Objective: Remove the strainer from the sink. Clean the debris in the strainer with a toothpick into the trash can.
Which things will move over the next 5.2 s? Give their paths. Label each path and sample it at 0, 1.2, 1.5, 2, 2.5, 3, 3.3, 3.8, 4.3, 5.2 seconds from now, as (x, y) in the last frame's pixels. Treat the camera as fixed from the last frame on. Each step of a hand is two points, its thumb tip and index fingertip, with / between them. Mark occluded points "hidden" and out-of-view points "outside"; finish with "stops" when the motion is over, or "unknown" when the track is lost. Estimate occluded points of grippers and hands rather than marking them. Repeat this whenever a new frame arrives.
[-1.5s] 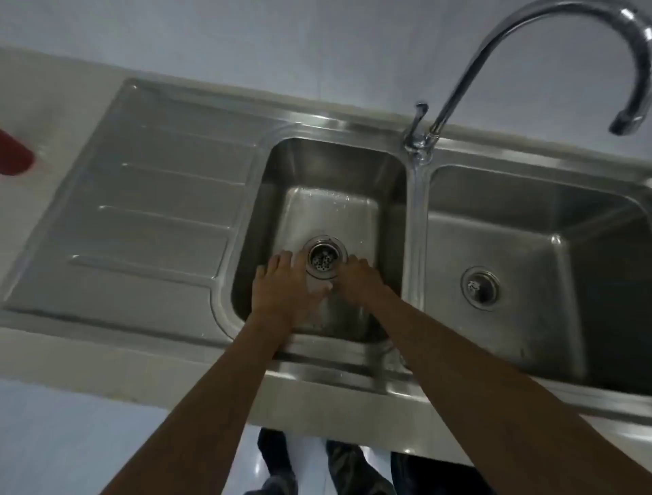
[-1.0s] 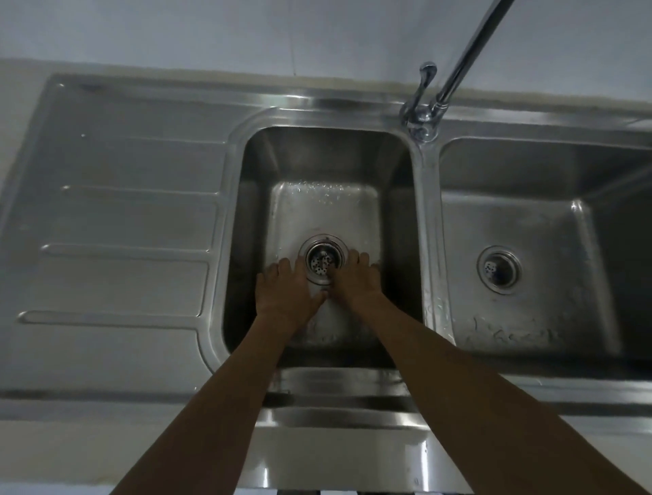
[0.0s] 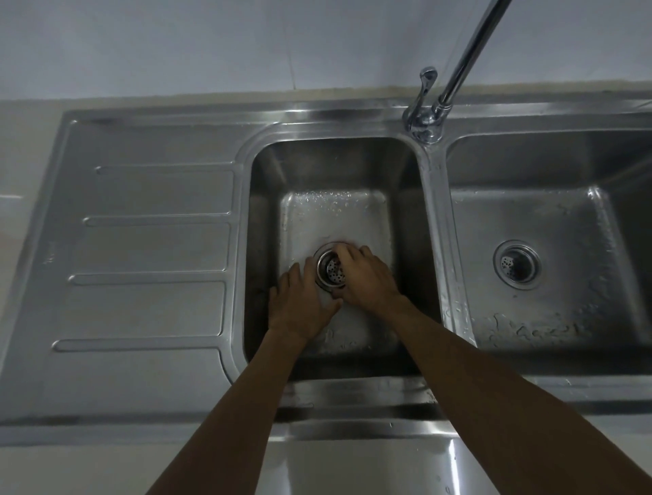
round metal sink strainer: (332, 269) (536, 297) (497, 290) (496, 295) (499, 298) (499, 298) (499, 298) (499, 298) (499, 298) hidden
round metal sink strainer: (517, 264) (517, 264) (517, 264) (517, 264) (517, 264) (523, 265) (532, 269) (556, 307) (543, 310) (552, 311)
left hand: (344, 298)/(309, 255) (567, 326)/(540, 248) (548, 320)/(510, 251) (563, 315)/(513, 252) (573, 318)/(523, 261) (573, 316)/(530, 258) (576, 322)/(530, 262) (580, 341)/(533, 275) (569, 337)/(533, 273) (588, 306)/(563, 253)
right hand: (335, 298)/(337, 252) (535, 326)/(551, 271) (507, 308)/(518, 265) (524, 309)/(525, 269) (529, 294)/(527, 281) (547, 272)/(543, 267) (548, 287)/(543, 271) (573, 322)/(575, 288) (560, 317)/(557, 277) outside

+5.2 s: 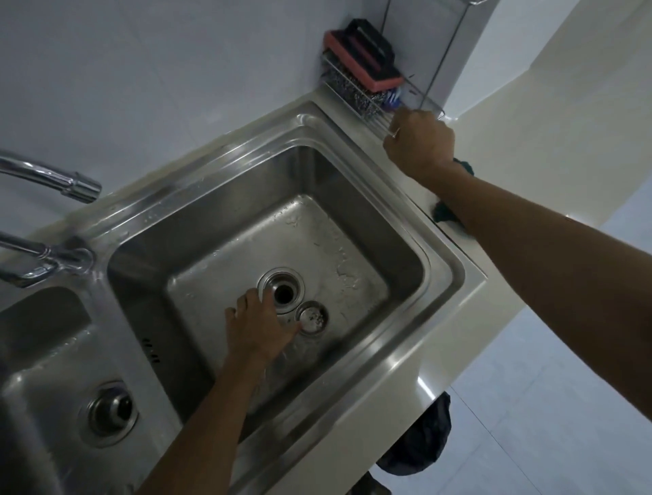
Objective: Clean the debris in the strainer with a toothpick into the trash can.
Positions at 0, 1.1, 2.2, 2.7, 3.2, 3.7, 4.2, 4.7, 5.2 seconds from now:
round metal sink strainer: hidden hidden (263, 321) (298, 411) outside (411, 442) (387, 429) (386, 424) (383, 423)
thin red toothpick stick: hidden (381, 141) (310, 287) (366, 445) outside (455, 473) (411, 448) (416, 446) (410, 445)
left hand: (302, 318)/(270, 283) (300, 318)/(269, 283) (282, 345)/(257, 306) (333, 475)/(298, 396) outside (429, 473)/(420, 429) (400, 454)/(393, 412) (391, 446)/(394, 416) (389, 445)/(395, 414)
right hand: (395, 136)/(400, 128) (382, 159)/(380, 157) (310, 282)/(305, 291) (385, 452)/(379, 442) outside (468, 479)/(462, 471) (419, 456)/(415, 447) (426, 456)/(422, 449) (416, 459)/(414, 449)

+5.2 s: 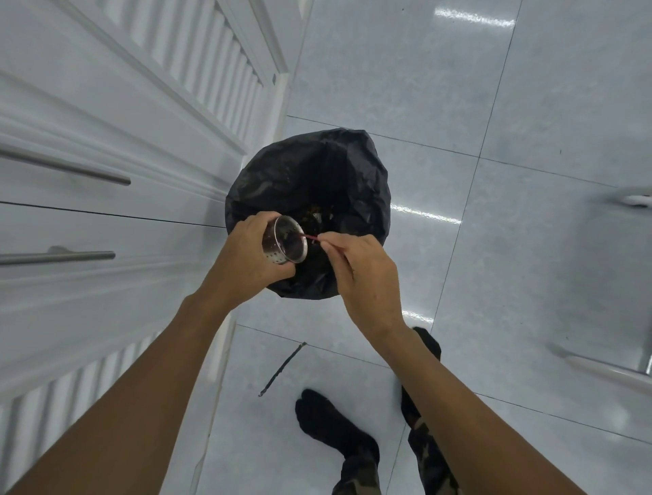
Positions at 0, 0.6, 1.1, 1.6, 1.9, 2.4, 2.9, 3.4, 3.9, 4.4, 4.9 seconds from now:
thin red toothpick stick: (314, 238) (302, 238) (303, 251) (306, 246) (311, 245) (315, 241) (317, 238) (312, 245) (306, 245) (315, 236) (327, 232)
left hand: (295, 261)/(279, 215) (293, 259)/(272, 214) (293, 260)/(272, 217) (295, 263)/(276, 218) (301, 260)/(280, 216) (297, 255)/(275, 213) (291, 254)/(277, 209) (295, 253)/(278, 211) (291, 246)/(271, 214) (292, 253)/(274, 211) (292, 254)/(275, 211)
right hand: (326, 250)/(322, 239) (315, 250)/(312, 237) (315, 259)/(312, 248) (321, 259)/(317, 246) (325, 254)/(320, 242) (325, 251)/(323, 240) (330, 240)/(322, 233) (325, 245)/(318, 239) (321, 245)/(315, 239) (331, 237)/(326, 231) (342, 236)/(337, 228)

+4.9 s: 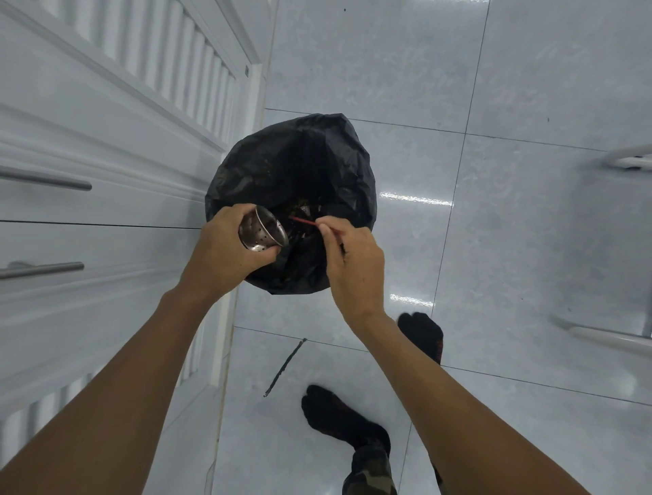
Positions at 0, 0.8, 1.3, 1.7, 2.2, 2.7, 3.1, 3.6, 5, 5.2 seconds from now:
thin red toothpick stick: (311, 223) (303, 233) (289, 239) (283, 223) (289, 229) (280, 242) (289, 244) (288, 246) (311, 227) (301, 244)
right hand: (327, 225)/(321, 218) (318, 233)/(312, 227) (304, 234)/(299, 229) (301, 224)/(298, 216) (303, 235)/(299, 224) (293, 253)/(292, 238) (301, 256)/(299, 242) (302, 251)/(297, 241) (325, 229)/(321, 222) (311, 241)/(306, 236)

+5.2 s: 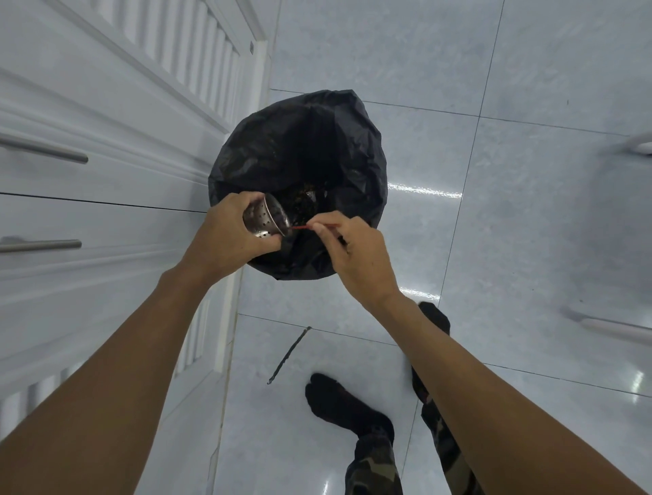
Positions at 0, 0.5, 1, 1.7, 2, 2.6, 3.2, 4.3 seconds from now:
thin red toothpick stick: (309, 227) (299, 225) (319, 198) (257, 110) hidden hidden hidden hidden
left hand: (282, 239)/(263, 195) (283, 242)/(263, 201) (282, 243)/(253, 205) (226, 195)/(84, 95) unknown
right hand: (320, 224)/(314, 219) (310, 219)/(304, 217) (335, 197)/(330, 193) (301, 92)/(294, 99) unknown

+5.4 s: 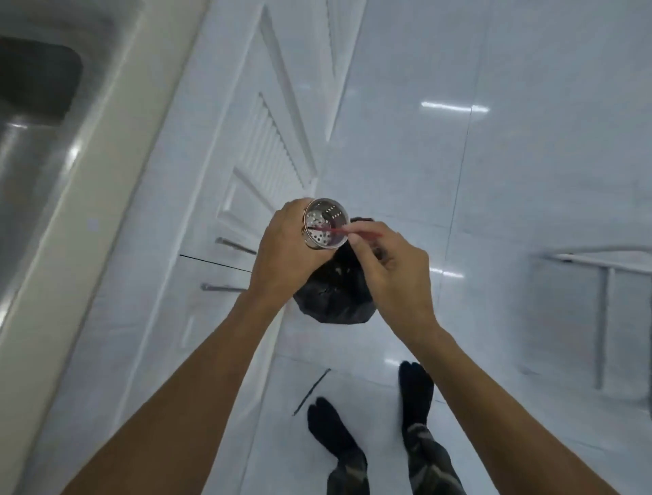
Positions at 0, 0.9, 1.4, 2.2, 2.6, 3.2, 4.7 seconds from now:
round metal sink strainer: (325, 223) (332, 278) (328, 278) (325, 281) (324, 280) (319, 285) (325, 282)
thin red toothpick stick: (343, 231) (341, 284) (344, 284) (337, 294) (353, 284) (347, 283) (338, 289)
left hand: (346, 243)/(320, 207) (338, 291)/(323, 266) (333, 291)/(320, 263) (328, 295)/(318, 265) (329, 296)/(319, 266) (325, 302)/(317, 273) (330, 293)/(320, 269)
right hand: (358, 232)/(350, 223) (347, 290)/(346, 283) (355, 288)/(350, 282) (344, 298)/(342, 292) (358, 289)/(358, 283) (355, 285)/(354, 281) (346, 289)/(343, 287)

